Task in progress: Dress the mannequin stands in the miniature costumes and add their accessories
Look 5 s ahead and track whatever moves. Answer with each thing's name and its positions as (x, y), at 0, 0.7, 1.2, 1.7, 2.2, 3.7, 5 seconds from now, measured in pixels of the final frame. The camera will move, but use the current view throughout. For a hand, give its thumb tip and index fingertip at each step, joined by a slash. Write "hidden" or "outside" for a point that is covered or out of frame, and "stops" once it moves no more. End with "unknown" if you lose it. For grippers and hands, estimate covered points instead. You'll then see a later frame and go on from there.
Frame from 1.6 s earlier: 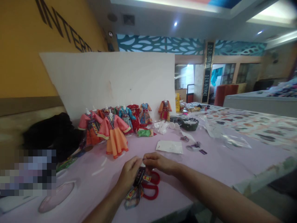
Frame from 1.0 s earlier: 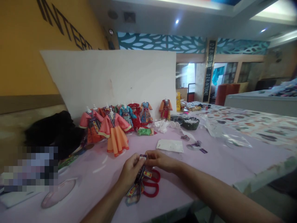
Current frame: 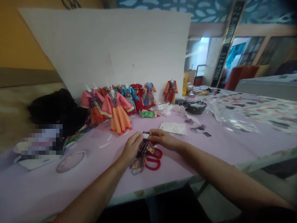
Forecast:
right hand: (147, 139)/(151, 141) (147, 136)/(151, 143) (147, 135)/(151, 139) (149, 132)/(151, 133) (144, 139)/(149, 140) (148, 140)/(149, 141) (150, 140)/(150, 140)

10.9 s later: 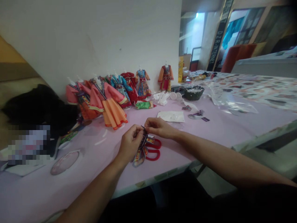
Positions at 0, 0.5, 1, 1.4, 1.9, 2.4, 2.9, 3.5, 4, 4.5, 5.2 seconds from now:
dark patterned miniature belt with hanging ribbons: (142, 144) (142, 144) (140, 141) (141, 140) (138, 141) (136, 140) (136, 146) (136, 148) (137, 142) (137, 140) (142, 122)
small white tape backing paper: hidden hidden (146, 123) (153, 114) (197, 88) hidden hidden hidden hidden hidden hidden
left hand: (143, 131)/(144, 132) (144, 131)/(143, 132) (139, 129)/(138, 130) (137, 127)/(136, 126) (141, 128)/(137, 128) (138, 129)/(136, 132) (139, 131)/(139, 133) (143, 132)/(142, 134) (140, 129)/(140, 132) (139, 128)/(138, 132) (135, 123)/(140, 130)
right hand: (146, 131)/(147, 130) (148, 130)/(149, 129) (149, 124)/(150, 124) (153, 115)/(154, 116) (200, 90)/(201, 92) (201, 81)/(201, 83) (178, 81)/(179, 89) (133, 125)/(135, 134) (141, 120)/(141, 128) (144, 125)/(144, 126) (146, 103)/(147, 103)

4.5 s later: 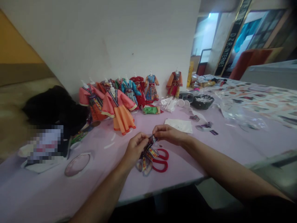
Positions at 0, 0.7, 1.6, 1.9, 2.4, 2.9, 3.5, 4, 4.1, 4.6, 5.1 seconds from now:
dark patterned miniature belt with hanging ribbons: (148, 151) (155, 134) (128, 123) (121, 120) (120, 117) (121, 118) (127, 124) (120, 108) stops
left hand: (150, 138)/(148, 141) (148, 135)/(151, 140) (111, 126)/(109, 127) (109, 122)/(107, 122) (111, 115)/(110, 118) (109, 123)/(107, 122) (125, 125)/(124, 126) (112, 107)/(111, 107) (112, 106)/(112, 106) (111, 104)/(110, 105) (112, 103)/(112, 104)
right hand: (155, 135)/(154, 136) (160, 117)/(161, 116) (145, 112)/(148, 114) (135, 110)/(138, 112) (129, 108)/(130, 110) (133, 105)/(135, 107) (129, 109)/(132, 109) (130, 101)/(133, 102) stops

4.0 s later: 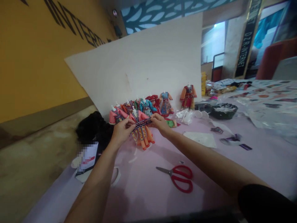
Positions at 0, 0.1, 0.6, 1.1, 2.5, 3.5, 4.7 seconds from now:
right hand: (150, 119)/(152, 119) (150, 118)/(152, 119) (150, 119)/(152, 119) (150, 118)/(151, 118) (136, 121)/(136, 109) (138, 122)/(132, 112) (139, 123)/(134, 111)

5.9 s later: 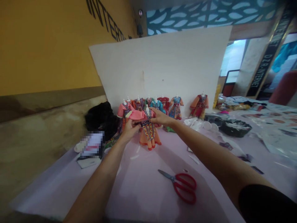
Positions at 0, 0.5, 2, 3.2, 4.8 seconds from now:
pink and orange miniature dress on mannequin: (148, 127) (149, 127) (149, 127) (147, 126) (141, 125)
left hand: (143, 125)/(140, 118) (141, 120)/(138, 115) (148, 122)/(146, 119) (148, 120)/(146, 116) (144, 121)/(137, 117)
right hand: (149, 121)/(145, 108) (149, 121)/(145, 109) (148, 122)/(143, 109) (148, 119)/(144, 109) (146, 134)/(150, 126)

